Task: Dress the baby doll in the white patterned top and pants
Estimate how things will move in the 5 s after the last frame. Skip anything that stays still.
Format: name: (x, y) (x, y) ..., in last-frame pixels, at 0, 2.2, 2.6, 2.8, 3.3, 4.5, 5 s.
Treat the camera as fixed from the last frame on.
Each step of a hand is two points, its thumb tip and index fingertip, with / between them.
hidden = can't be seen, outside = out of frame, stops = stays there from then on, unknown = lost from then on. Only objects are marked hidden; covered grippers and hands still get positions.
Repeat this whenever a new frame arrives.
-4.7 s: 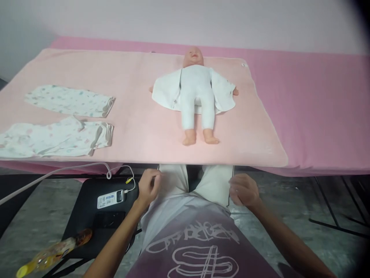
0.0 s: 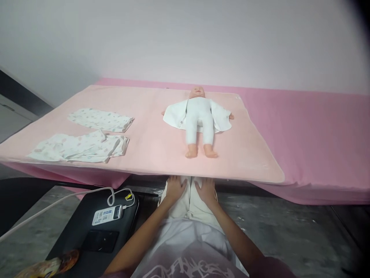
black smartphone: (100, 241) (100, 241) (100, 241) (100, 241) (103, 243) (101, 242) (146, 208)
left hand: (185, 179)/(182, 176) (88, 240)/(88, 244) (87, 249)/(86, 254) (86, 248)/(86, 256) (104, 242)/(93, 251) (119, 237)/(103, 246) (157, 218)/(142, 214)
right hand: (196, 180)/(199, 176) (194, 179)/(201, 173) (194, 179)/(201, 173) (194, 179)/(202, 173) (194, 179)/(202, 173) (194, 179)/(202, 172) (169, 197)/(169, 188)

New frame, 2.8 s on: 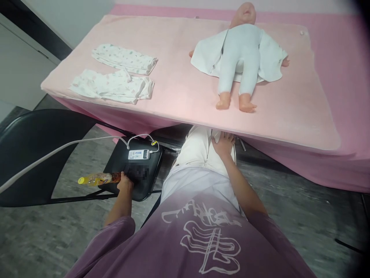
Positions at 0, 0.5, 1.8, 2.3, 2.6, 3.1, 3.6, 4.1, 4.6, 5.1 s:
black smartphone: (136, 172) (135, 172) (134, 170) (168, 153) (185, 144) (189, 144) (195, 140) stops
left hand: (124, 172)/(124, 177) (136, 171)/(129, 175) (146, 170)/(136, 173) (177, 162)/(164, 157) (193, 155)/(182, 148) (196, 154)/(184, 143) (201, 149)/(190, 133) (188, 138)/(192, 130) (189, 138)/(199, 132) (189, 138)/(198, 131)
right hand: (213, 137)/(222, 133) (214, 137)/(222, 133) (214, 137)/(222, 132) (190, 146)/(189, 139) (189, 138)/(191, 133) (196, 134)/(196, 137) (202, 131)/(200, 129) (210, 134)/(202, 132) (210, 137)/(200, 132) (210, 137)/(201, 132)

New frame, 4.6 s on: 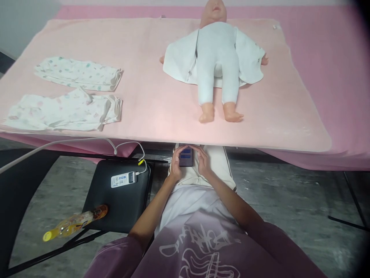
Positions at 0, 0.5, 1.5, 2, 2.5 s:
left hand: (177, 158)/(186, 148) (177, 157)/(186, 146) (161, 157)/(176, 143) (213, 33)/(211, 42) (218, 59)/(206, 53)
right hand: (200, 153)/(188, 147) (200, 153)/(189, 147) (226, 163)/(214, 162) outside/(253, 30) (215, 67)/(226, 50)

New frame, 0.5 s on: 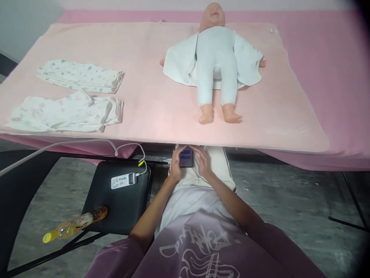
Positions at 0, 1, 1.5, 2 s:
left hand: (177, 158)/(186, 147) (161, 158)/(177, 144) (212, 38)/(210, 46) (217, 62)/(206, 57)
right hand: (200, 154)/(189, 148) (226, 163)/(214, 162) (254, 5)/(250, 35) (214, 70)/(225, 53)

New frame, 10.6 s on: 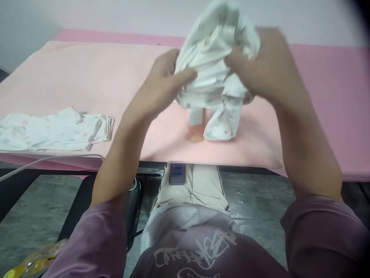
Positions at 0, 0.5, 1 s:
white patterned baby pants: (217, 69) (206, 139) (205, 130)
left hand: (196, 76)/(196, 72) (194, 140)/(185, 140) (192, 126)/(191, 125)
right hand: (232, 55)/(235, 64) (207, 136)/(208, 125) (209, 127)/(209, 123)

